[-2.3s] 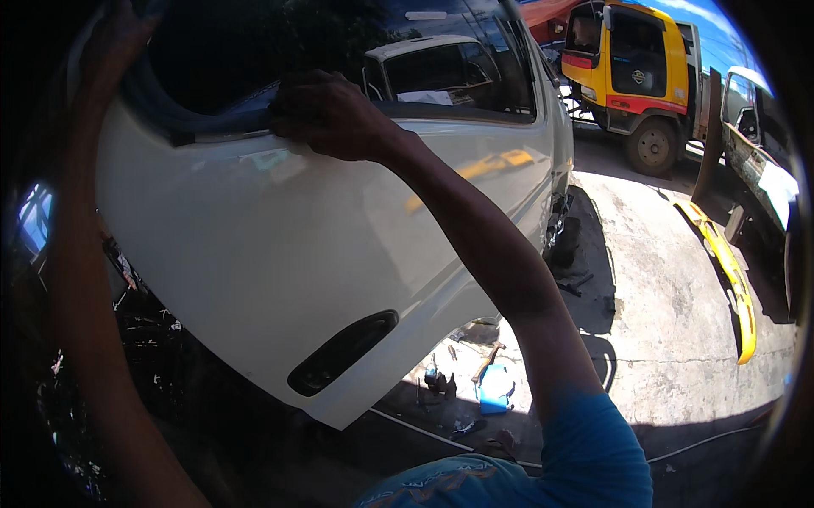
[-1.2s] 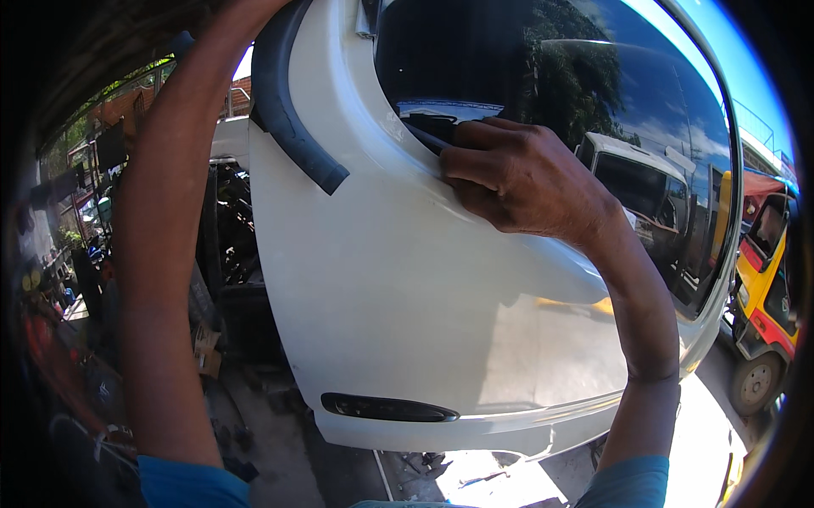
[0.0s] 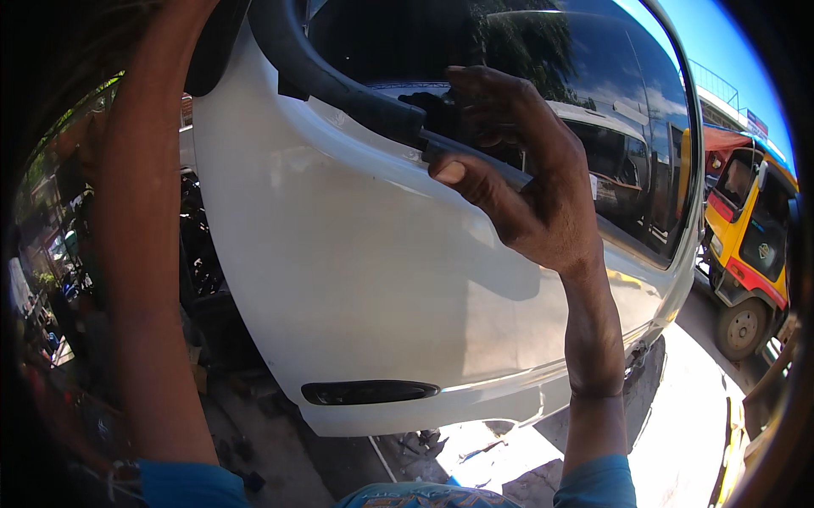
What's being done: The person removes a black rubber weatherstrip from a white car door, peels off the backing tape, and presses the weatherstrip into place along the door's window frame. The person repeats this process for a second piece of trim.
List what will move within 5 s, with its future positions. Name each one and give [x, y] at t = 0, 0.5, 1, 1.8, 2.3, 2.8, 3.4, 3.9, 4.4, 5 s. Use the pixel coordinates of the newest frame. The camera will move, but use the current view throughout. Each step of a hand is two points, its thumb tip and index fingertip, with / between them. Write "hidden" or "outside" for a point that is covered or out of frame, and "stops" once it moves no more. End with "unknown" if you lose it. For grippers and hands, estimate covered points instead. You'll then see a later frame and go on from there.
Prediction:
curved black rubber window trim: [280, 44] outside outside outside [326, 8] [352, 23] [358, 26] [356, 27] [331, 35] [316, 26]
right hand: [439, 169]/[458, 87] [384, 122]/[404, 39] [411, 150]/[443, 88] [361, 129]/[398, 85] [366, 143]/[373, 81] [428, 133]/[411, 91] [426, 132]/[415, 88] [414, 125]/[411, 84] [452, 119]/[433, 104] [438, 126]/[432, 117]

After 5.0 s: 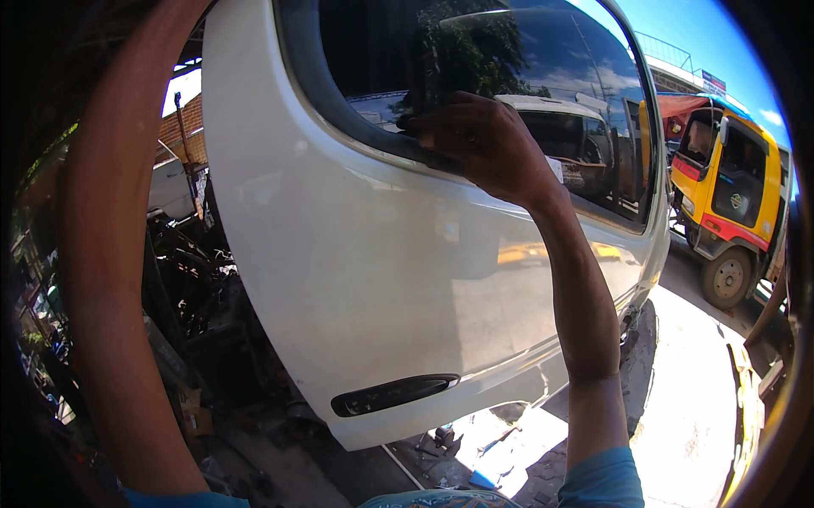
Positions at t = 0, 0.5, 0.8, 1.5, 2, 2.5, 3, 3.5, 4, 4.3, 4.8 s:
curved black rubber window trim: [305, 51] [324, 29] [356, 56] [385, 44] [382, 43] [389, 42] [380, 39] [385, 45] [377, 53] [379, 48] [385, 42]
right hand: [429, 137]/[422, 129] [353, 94]/[358, 59] [310, 29]/outside [357, 4]/outside [368, 2]/outside outside [321, 17]/outside [328, 23]/outside [309, 19]/outside [321, 21]/outside [326, 17]/outside

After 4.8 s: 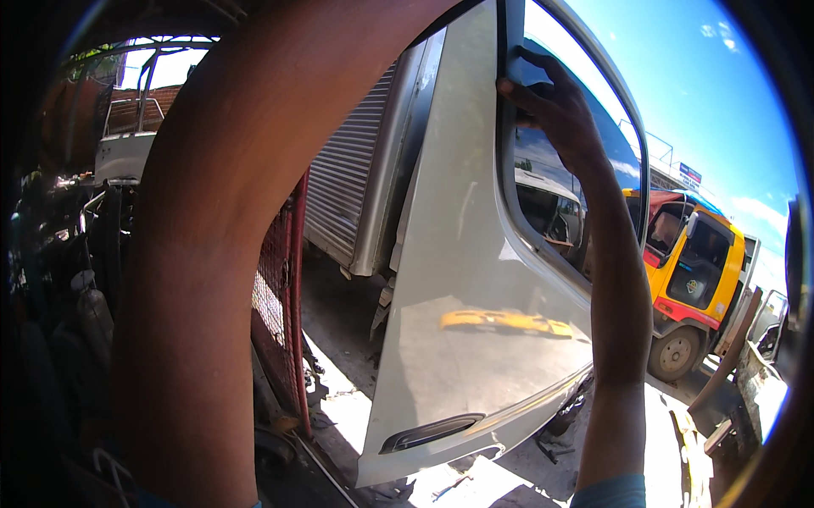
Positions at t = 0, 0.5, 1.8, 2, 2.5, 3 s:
curved black rubber window trim: [506, 121] [516, 126] [439, 103] [433, 100] [439, 109] [462, 105]
left hand: outside outside outside [474, 11]/outside [468, 13]/outside [478, 17]/outside
right hand: [502, 86]/[519, 60] [512, 87]/[524, 63] [470, 68]/[483, 27] [467, 60]/[479, 21] [468, 37]/[484, 34] [521, 13]/[530, 16]

